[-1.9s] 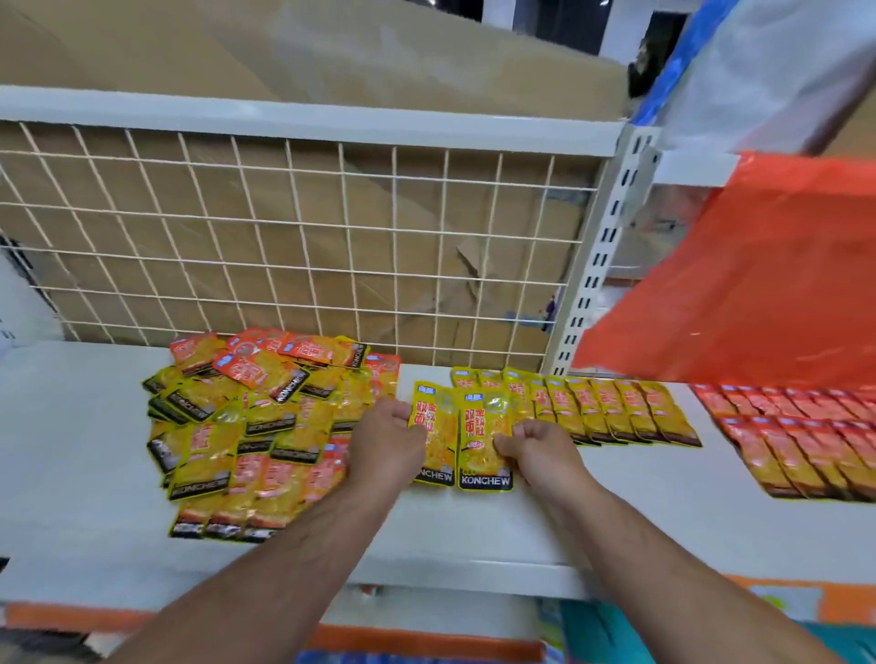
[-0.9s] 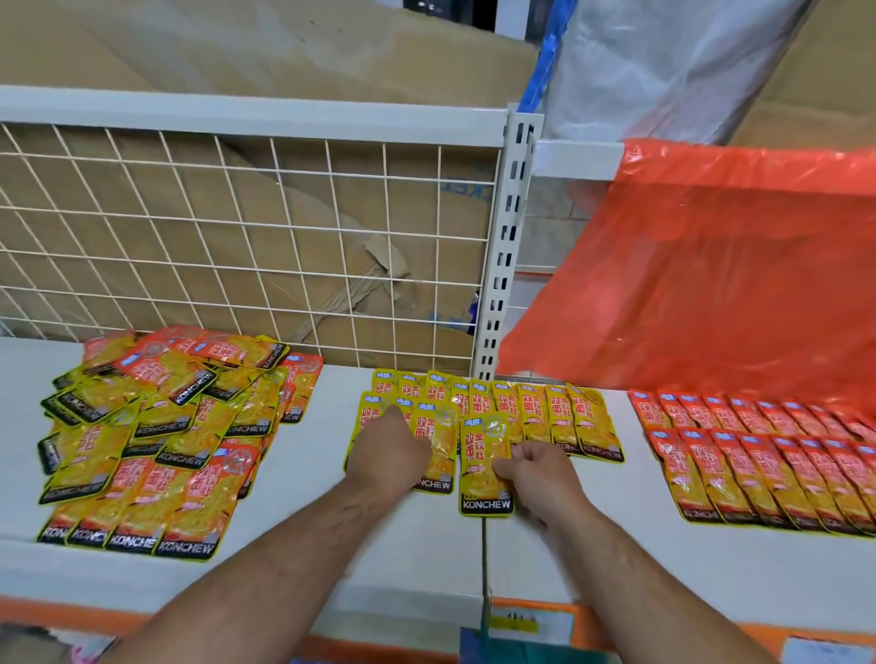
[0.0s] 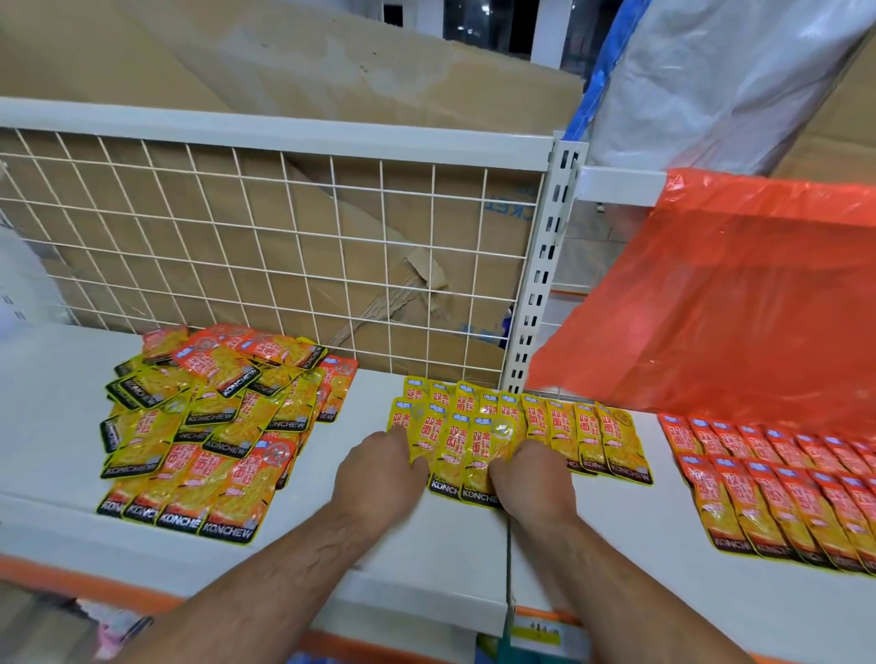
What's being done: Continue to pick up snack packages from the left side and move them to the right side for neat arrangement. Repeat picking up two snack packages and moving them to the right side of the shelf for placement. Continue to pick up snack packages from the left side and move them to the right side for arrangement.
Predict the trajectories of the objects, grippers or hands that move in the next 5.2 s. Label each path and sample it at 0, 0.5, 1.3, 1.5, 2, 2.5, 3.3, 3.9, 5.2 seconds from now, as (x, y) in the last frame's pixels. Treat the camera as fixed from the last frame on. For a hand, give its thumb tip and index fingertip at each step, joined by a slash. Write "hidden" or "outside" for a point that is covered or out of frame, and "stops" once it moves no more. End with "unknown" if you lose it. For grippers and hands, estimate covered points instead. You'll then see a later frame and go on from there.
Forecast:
yellow snack packet: (145, 441) (145, 441) (145, 441) (145, 441) (141, 425) (226, 426) (485, 465) (518, 466) (500, 461)
yellow snack packet: (242, 423) (242, 423) (226, 412) (222, 409) (211, 401) (305, 409) (550, 467) (581, 478) (535, 470)
left hand: (416, 453)/(401, 455) (375, 458)/(364, 445) (152, 439)/(129, 417) (142, 440)/(121, 417) (129, 421)/(121, 409) (202, 422)/(208, 408) (473, 467)/(466, 454) (496, 463)/(486, 451) (322, 461)/(310, 418)
right hand: (502, 461)/(513, 473) (441, 454)/(444, 455) (172, 403)/(222, 400) (181, 413)/(233, 386) (203, 410)/(205, 403) (311, 421)/(312, 411) (570, 491)/(581, 490) (602, 503)/(617, 506) (344, 469)/(357, 419)

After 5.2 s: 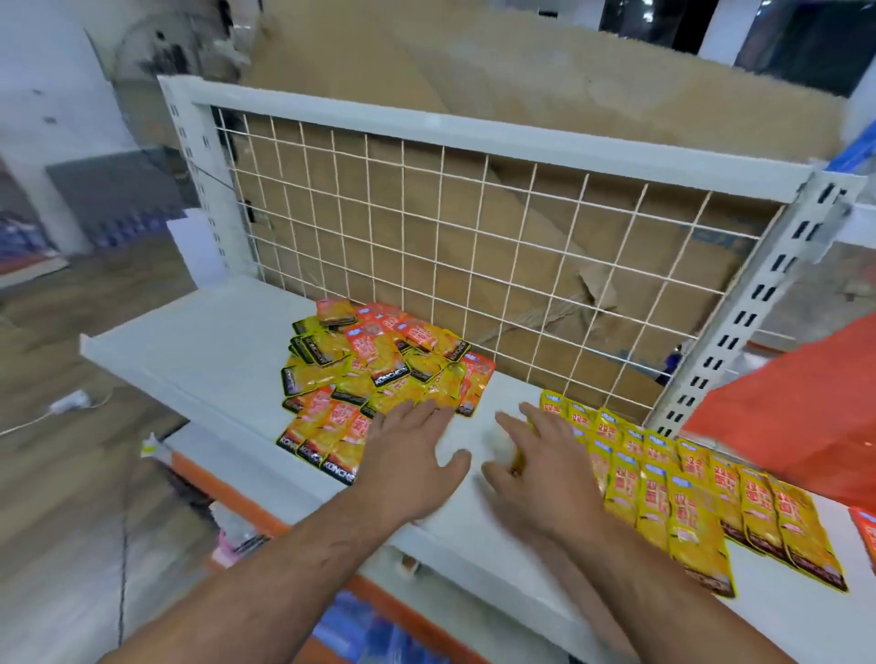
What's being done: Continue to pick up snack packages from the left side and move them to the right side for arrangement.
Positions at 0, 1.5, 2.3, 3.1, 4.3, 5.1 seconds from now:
red and orange snack packet: (337, 312) (325, 305) (433, 415) outside outside outside
red and orange snack packet: (376, 352) (371, 332) (469, 434) outside outside outside
left hand: (465, 450)/(453, 405) (301, 298)/(310, 294) (417, 434)/(416, 415) outside outside outside
right hand: (487, 463)/(496, 417) (368, 345)/(383, 326) (466, 440)/(483, 454) outside outside outside

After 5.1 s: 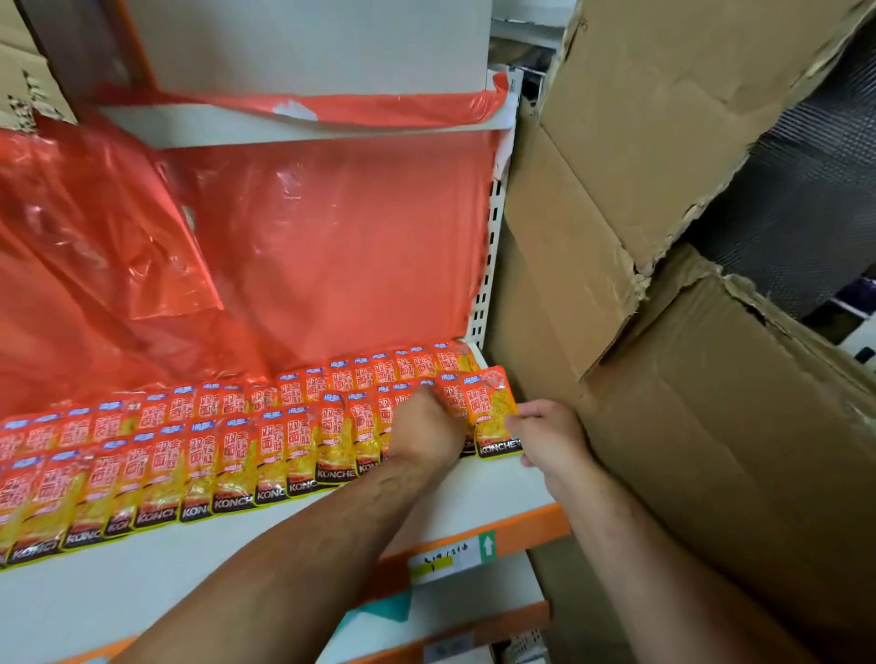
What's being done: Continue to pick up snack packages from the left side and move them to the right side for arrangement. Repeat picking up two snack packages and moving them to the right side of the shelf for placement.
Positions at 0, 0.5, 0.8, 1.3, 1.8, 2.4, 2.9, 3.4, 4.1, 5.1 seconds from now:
red and orange snack packet: (491, 411) (413, 416) (291, 436) outside outside outside outside stops
left hand: (454, 418)/(446, 414) (357, 430)/(348, 415) (209, 476)/(210, 451) outside outside outside outside outside outside outside
right hand: (507, 414)/(509, 407) (418, 418)/(426, 407) (295, 447)/(300, 434) outside outside outside outside outside outside outside

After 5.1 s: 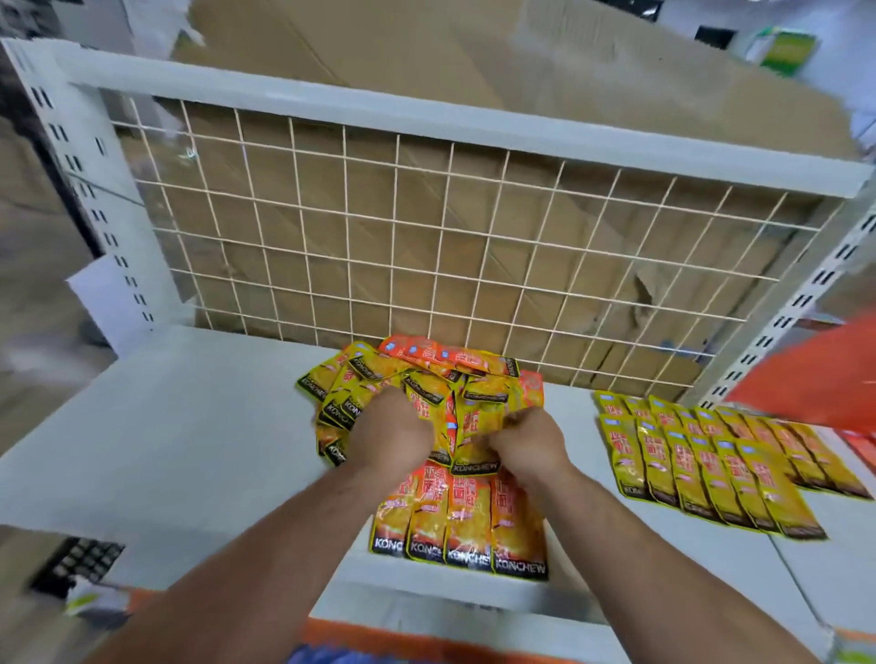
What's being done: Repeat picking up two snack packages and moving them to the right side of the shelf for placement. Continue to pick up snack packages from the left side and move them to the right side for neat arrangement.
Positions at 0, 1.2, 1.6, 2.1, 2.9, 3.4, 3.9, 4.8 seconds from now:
yellow snack packet: (431, 418) (689, 512) (810, 513) (807, 502) (803, 500) stops
yellow snack packet: (479, 435) (731, 519) (869, 533) (855, 524) (816, 501) (831, 479) (831, 503) (831, 503)
left hand: (421, 419)/(403, 417) (675, 520)/(697, 543) (804, 515)/(812, 523) (809, 504)/(794, 498) (785, 496)/(778, 485) (777, 524)/(743, 500) (653, 552)/(612, 519) (484, 517)/(447, 490)
right hand: (470, 440)/(497, 438) (732, 514)/(779, 524) outside (875, 524)/outside (847, 506)/outside (840, 505)/(837, 509) (691, 535)/(668, 501) (510, 525)/(541, 484)

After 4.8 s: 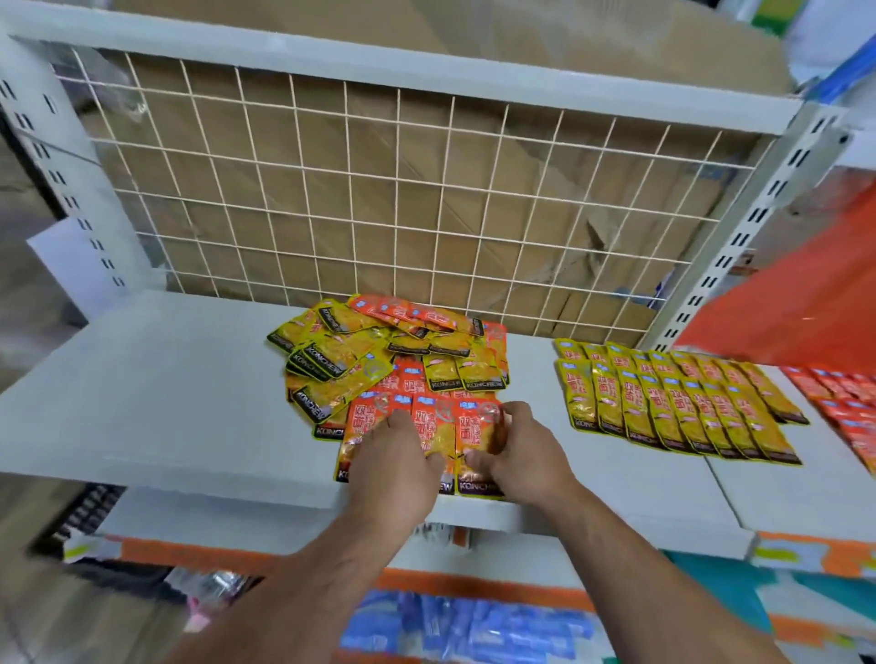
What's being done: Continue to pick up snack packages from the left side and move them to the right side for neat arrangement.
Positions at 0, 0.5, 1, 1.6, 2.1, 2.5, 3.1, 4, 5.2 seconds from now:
red and orange snack packet: (435, 438) (438, 435) (554, 444) outside outside outside outside outside outside
red and orange snack packet: (478, 442) (488, 436) (593, 450) outside outside outside outside outside outside
left hand: (441, 445)/(408, 424) (424, 429)/(411, 436) (540, 444)/(539, 438) outside outside outside outside outside outside
right hand: (466, 452)/(496, 416) (487, 440)/(508, 431) (600, 459)/(610, 459) outside outside outside outside outside outside

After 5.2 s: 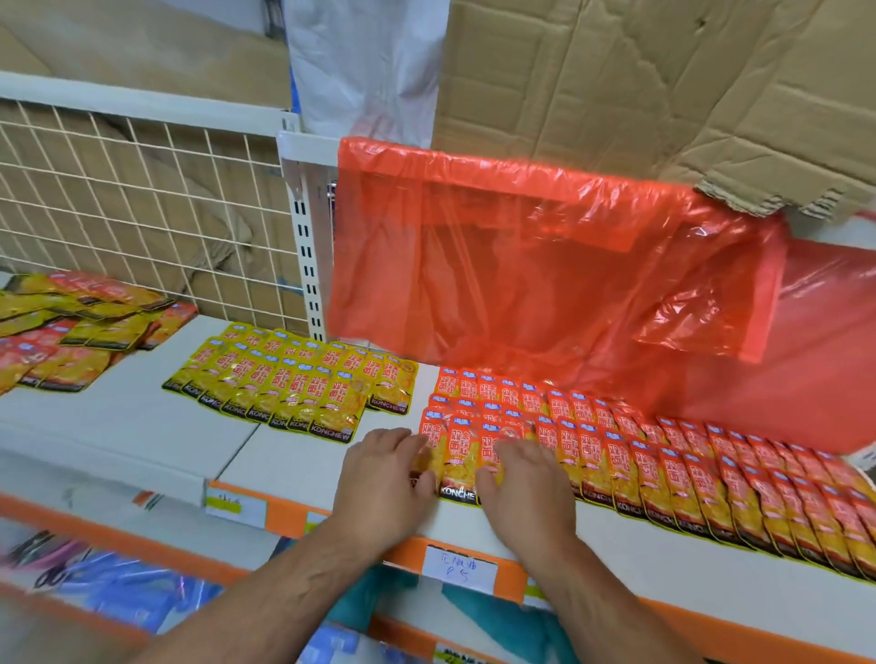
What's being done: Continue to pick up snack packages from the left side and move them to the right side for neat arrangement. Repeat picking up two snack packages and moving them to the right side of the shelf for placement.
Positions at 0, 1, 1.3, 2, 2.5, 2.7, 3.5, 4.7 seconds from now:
red and orange snack packet: hidden outside outside outside outside outside outside (414, 499)
red and orange snack packet: hidden outside outside outside outside outside (39, 442) (465, 525)
left hand: (427, 476)/(419, 449) (47, 499)/(59, 456) outside outside outside outside outside (396, 524)/(397, 516)
right hand: (482, 466)/(497, 446) (103, 489)/(131, 435) outside/(19, 426) outside outside outside outside (458, 544)/(453, 570)

